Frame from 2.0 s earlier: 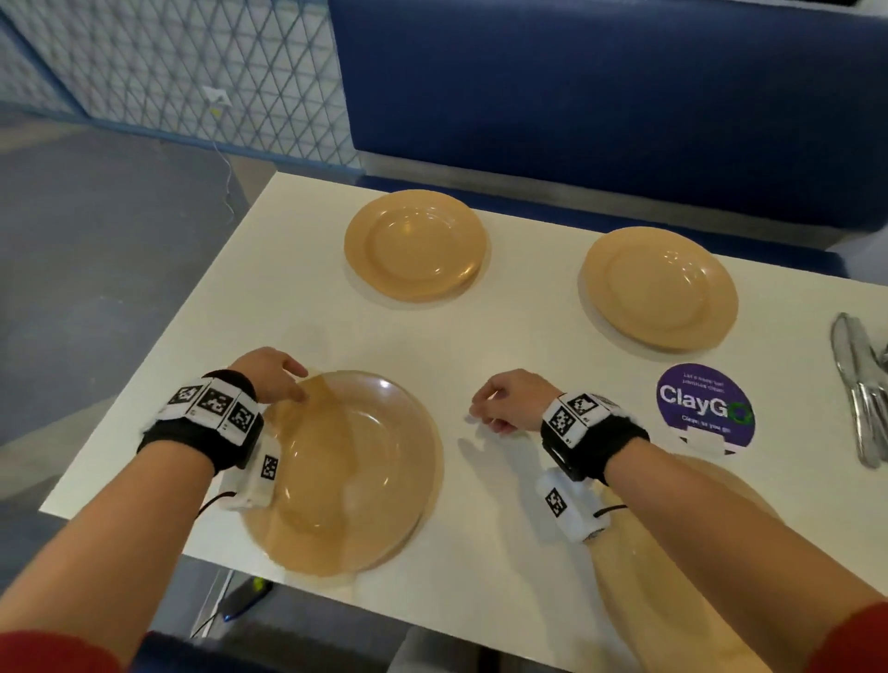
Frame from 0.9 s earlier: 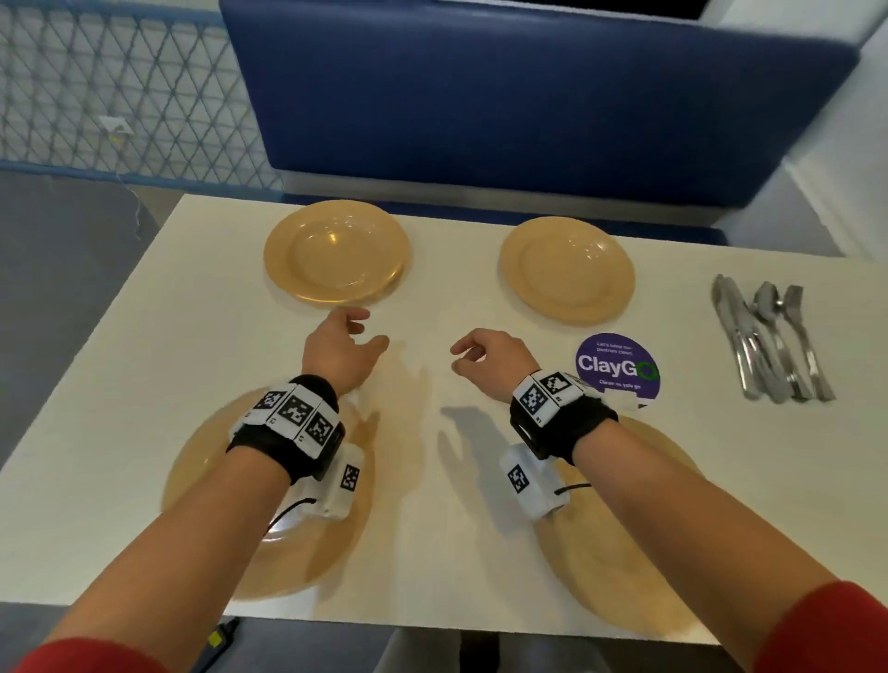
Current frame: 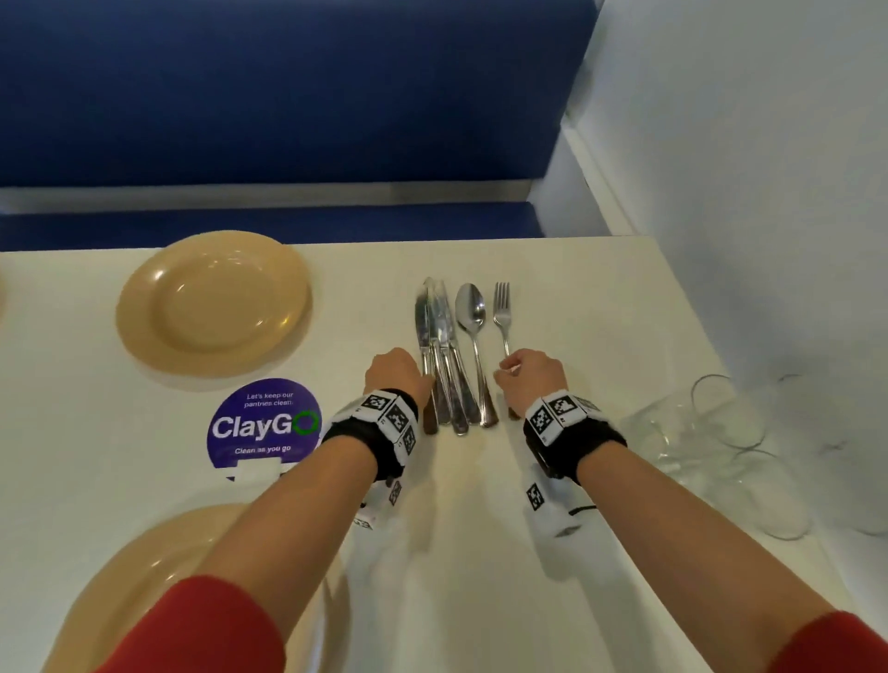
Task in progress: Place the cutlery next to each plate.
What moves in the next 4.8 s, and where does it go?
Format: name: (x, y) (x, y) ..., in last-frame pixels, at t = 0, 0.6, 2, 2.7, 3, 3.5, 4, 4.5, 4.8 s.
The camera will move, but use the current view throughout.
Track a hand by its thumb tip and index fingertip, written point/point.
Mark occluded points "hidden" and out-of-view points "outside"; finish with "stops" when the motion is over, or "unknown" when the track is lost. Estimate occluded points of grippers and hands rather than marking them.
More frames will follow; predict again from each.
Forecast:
silver table knife: (425, 354) (419, 355) (373, 387) (389, 569) (392, 623) (390, 614) (381, 616) (377, 651) (371, 629)
silver spoon: (476, 350) (479, 344) (381, 371) (406, 573) (407, 630) (406, 622) (405, 622) (389, 651) (389, 651)
silver fork: (506, 344) (506, 344) (508, 348) (445, 415) (431, 491) (447, 497) (438, 506) (365, 560) (208, 579)
left hand: (432, 373)/(418, 386) (415, 375)/(405, 379) (382, 365)/(393, 370) (410, 566)/(397, 593) (415, 626)/(396, 653) (390, 619)/(372, 581) (401, 620)/(394, 622) (357, 572)/(371, 568) (193, 591)/(205, 596)
right hand: (499, 369)/(502, 366) (479, 352)/(488, 368) (514, 363)/(515, 376) (442, 437)/(441, 445) (431, 517)/(428, 517) (449, 525)/(448, 523) (440, 535)/(438, 531) (372, 611)/(366, 605) (350, 603)/(378, 607)

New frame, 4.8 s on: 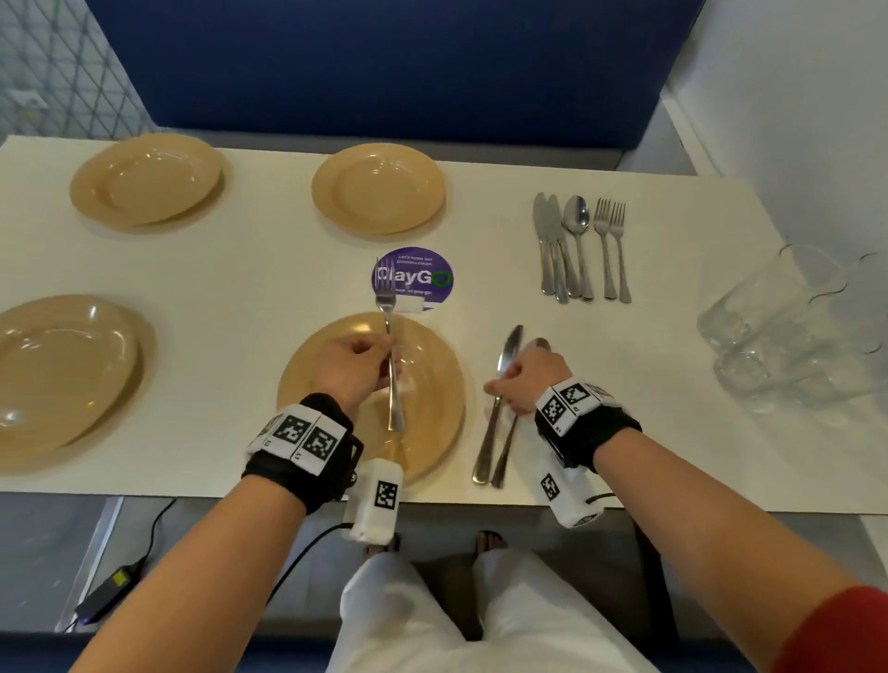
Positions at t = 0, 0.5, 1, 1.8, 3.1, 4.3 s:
silver fork: (390, 344) (262, 391) (273, 398) stops
left hand: (388, 338)/(396, 342) (253, 378)/(261, 380) (272, 397)/(267, 381) stops
right hand: (482, 386)/(505, 388) (485, 407)/(504, 398) (483, 406)/(492, 403) (471, 410)/(484, 400) (515, 405)/(522, 403) (477, 406)/(489, 406)

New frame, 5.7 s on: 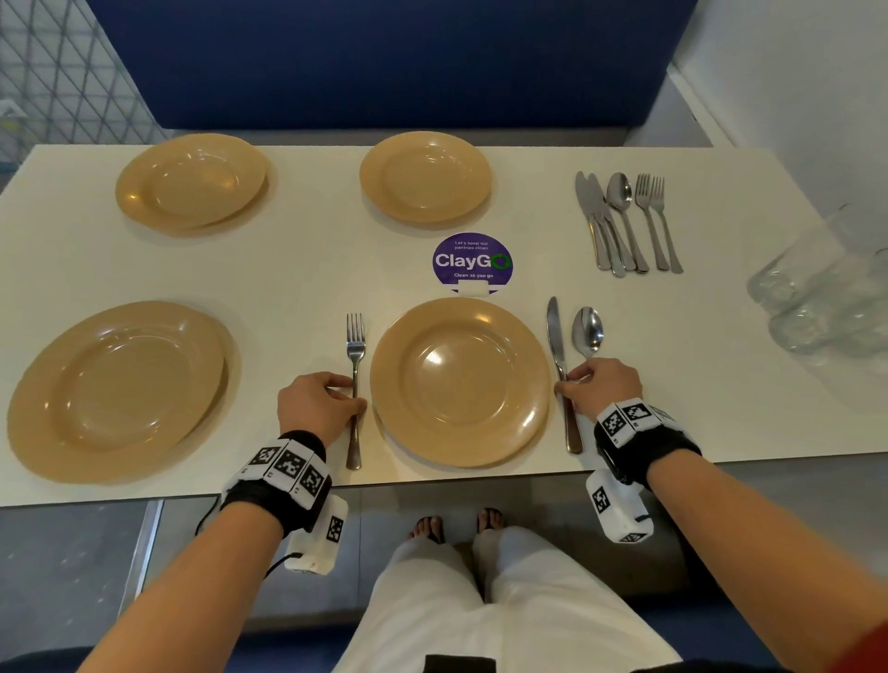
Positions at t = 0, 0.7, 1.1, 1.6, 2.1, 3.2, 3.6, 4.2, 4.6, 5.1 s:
silver table knife: (591, 221) (591, 221) (591, 221) (590, 214) (588, 214) (607, 184) (581, 193) (532, 189) (383, 210) (246, 251)
silver spoon: (627, 221) (627, 221) (627, 221) (627, 221) (628, 223) (617, 193) (597, 199) (547, 194) (398, 213) (258, 250)
silver fork: (651, 222) (651, 222) (651, 222) (651, 222) (651, 222) (651, 222) (643, 229) (560, 188) (398, 225) (269, 264)
left hand: (363, 400)/(353, 384) (386, 317)/(369, 300) (553, 227)/(532, 213) (611, 228)/(594, 234) (619, 235)/(607, 226) (626, 179)/(623, 199) (601, 191)/(604, 208) (558, 188)/(564, 203) (399, 205)/(428, 220) (252, 238)/(273, 258)
right hand: (556, 382)/(569, 379) (578, 322)/(585, 323) (641, 255)/(646, 253) (634, 222)/(634, 226) (630, 230)/(636, 241) (641, 193)/(635, 196) (653, 232)/(656, 237) (570, 188)/(573, 188) (397, 235)/(393, 228) (256, 268)/(284, 261)

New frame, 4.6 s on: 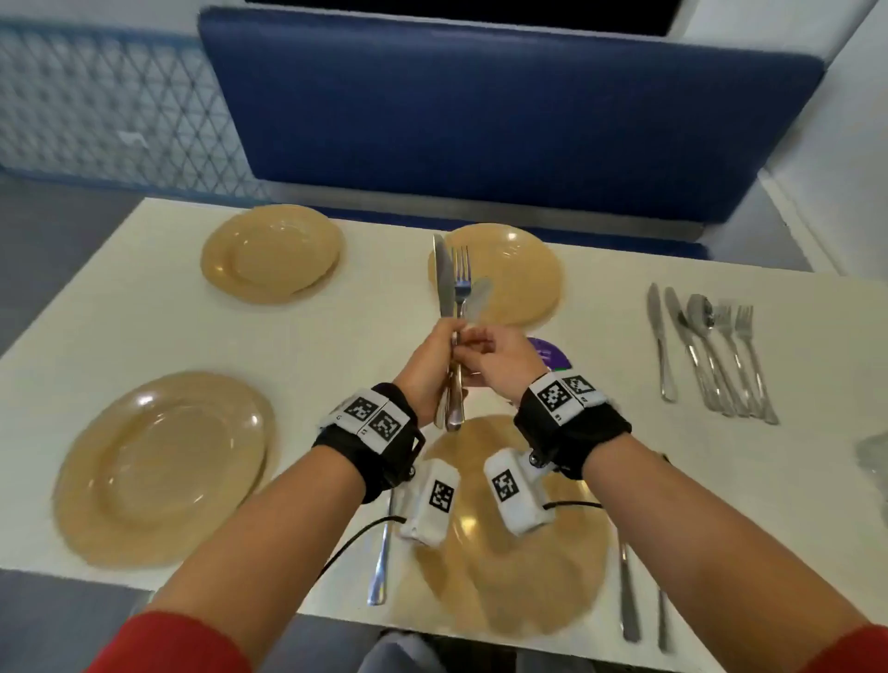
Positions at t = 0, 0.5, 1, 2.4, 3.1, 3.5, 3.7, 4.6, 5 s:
silver table knife: (447, 326) (304, 352) (252, 333) (299, 463) stops
silver spoon: (462, 333) (318, 354) (274, 344) (310, 468) (346, 459) (348, 461) (342, 464) (347, 448) (347, 448)
silver fork: (459, 336) (327, 360) (274, 340) (102, 429) (100, 433) (97, 434) (99, 434) (96, 435) (87, 434)
left hand: (465, 326)/(493, 345) (313, 342)/(329, 365) (252, 325)/(293, 346) (70, 435)/(72, 426) (71, 439)/(67, 431) (71, 439)/(64, 435) (73, 439)/(65, 436) (72, 440)/(63, 436) (61, 419)/(67, 414)
right hand: (457, 353)/(454, 346) (310, 374)/(339, 364) (264, 354)/(251, 380) (282, 470)/(302, 478) (324, 471)/(330, 464) (328, 485)/(349, 468) (325, 475)/(339, 473) (288, 459)/(295, 475) (294, 465)/(299, 467)

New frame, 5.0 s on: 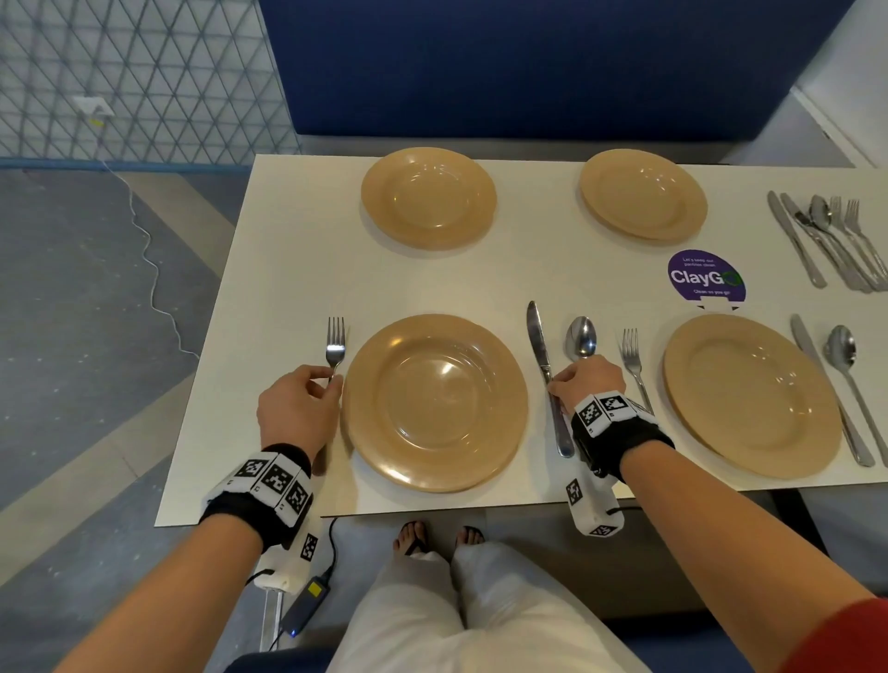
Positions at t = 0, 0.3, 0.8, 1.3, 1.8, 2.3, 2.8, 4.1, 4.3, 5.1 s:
silver table knife: (548, 379) (551, 380) (549, 388) (549, 391) (548, 392) (548, 392) (548, 392) (545, 396) stops
silver spoon: (583, 362) (583, 362) (583, 362) (583, 362) (583, 386) (583, 386) (583, 386) (580, 373) stops
left hand: (338, 374)/(328, 372) (366, 377)/(355, 368) (327, 379)/(306, 369) (339, 416)/(329, 408) (340, 394)/(326, 386) (369, 392)/(351, 370) (356, 381)/(338, 372) (339, 419)/(329, 407) stops
right hand: (557, 383)/(554, 386) (553, 390)/(555, 383) (550, 399)/(554, 391) (544, 408)/(552, 399) (583, 381)/(584, 382) (586, 401)/(585, 391) (584, 397)/(591, 383) (537, 406)/(548, 398) stops

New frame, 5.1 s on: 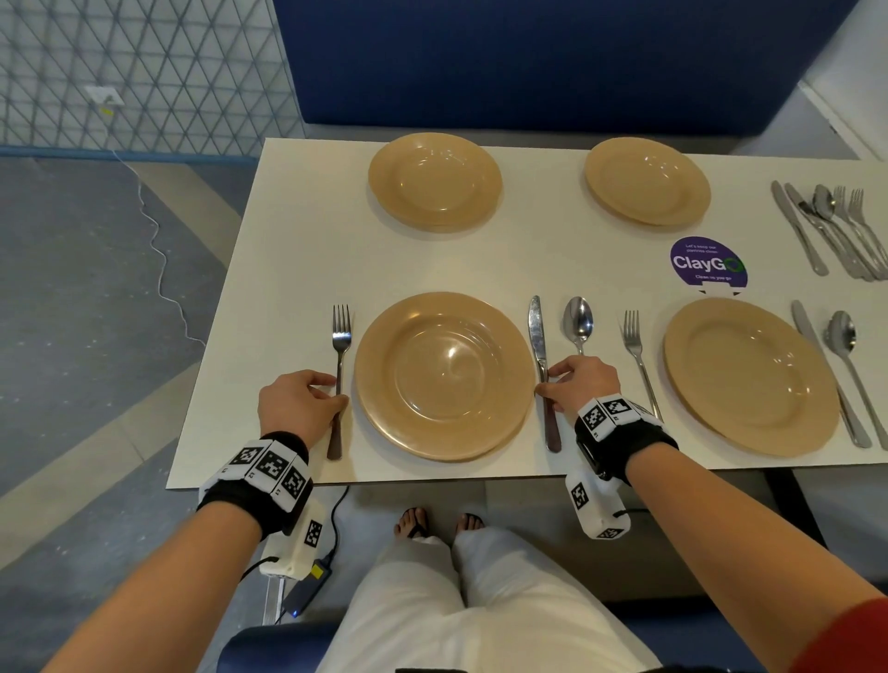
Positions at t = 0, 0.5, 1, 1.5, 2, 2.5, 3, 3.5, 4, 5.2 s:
silver spoon: (580, 352) (580, 352) (584, 366) (571, 368) (571, 371) (572, 376) (572, 376) (572, 376) hidden hidden
silver fork: (339, 382) (338, 379) (338, 379) (339, 379) (338, 379) (339, 356) (339, 356) hidden hidden hidden
silver table knife: (799, 228) (799, 228) (799, 228) (799, 228) (799, 228) (799, 228) (799, 228) (799, 228) (799, 228) (834, 208)
silver spoon: (842, 229) (842, 229) (842, 229) (842, 229) (842, 229) (842, 229) (842, 229) (842, 229) (842, 229) (849, 211)
left hand: (344, 392)/(334, 380) (344, 391)/(335, 379) (344, 375)/(333, 366) (343, 365)/(334, 359) (339, 364)/(331, 360) (378, 328)/(368, 318) (610, 272)/(586, 241) (822, 227)/(789, 209) (840, 231)/(805, 231) (854, 218)/(871, 220)
right hand: (535, 383)/(547, 375) (533, 382)/(547, 375) (583, 375)/(589, 369) (571, 379)/(576, 372) (569, 383)/(574, 375) (574, 349)/(584, 346) (664, 276)/(674, 252) outside outside/(883, 253) (869, 210)/(860, 219)

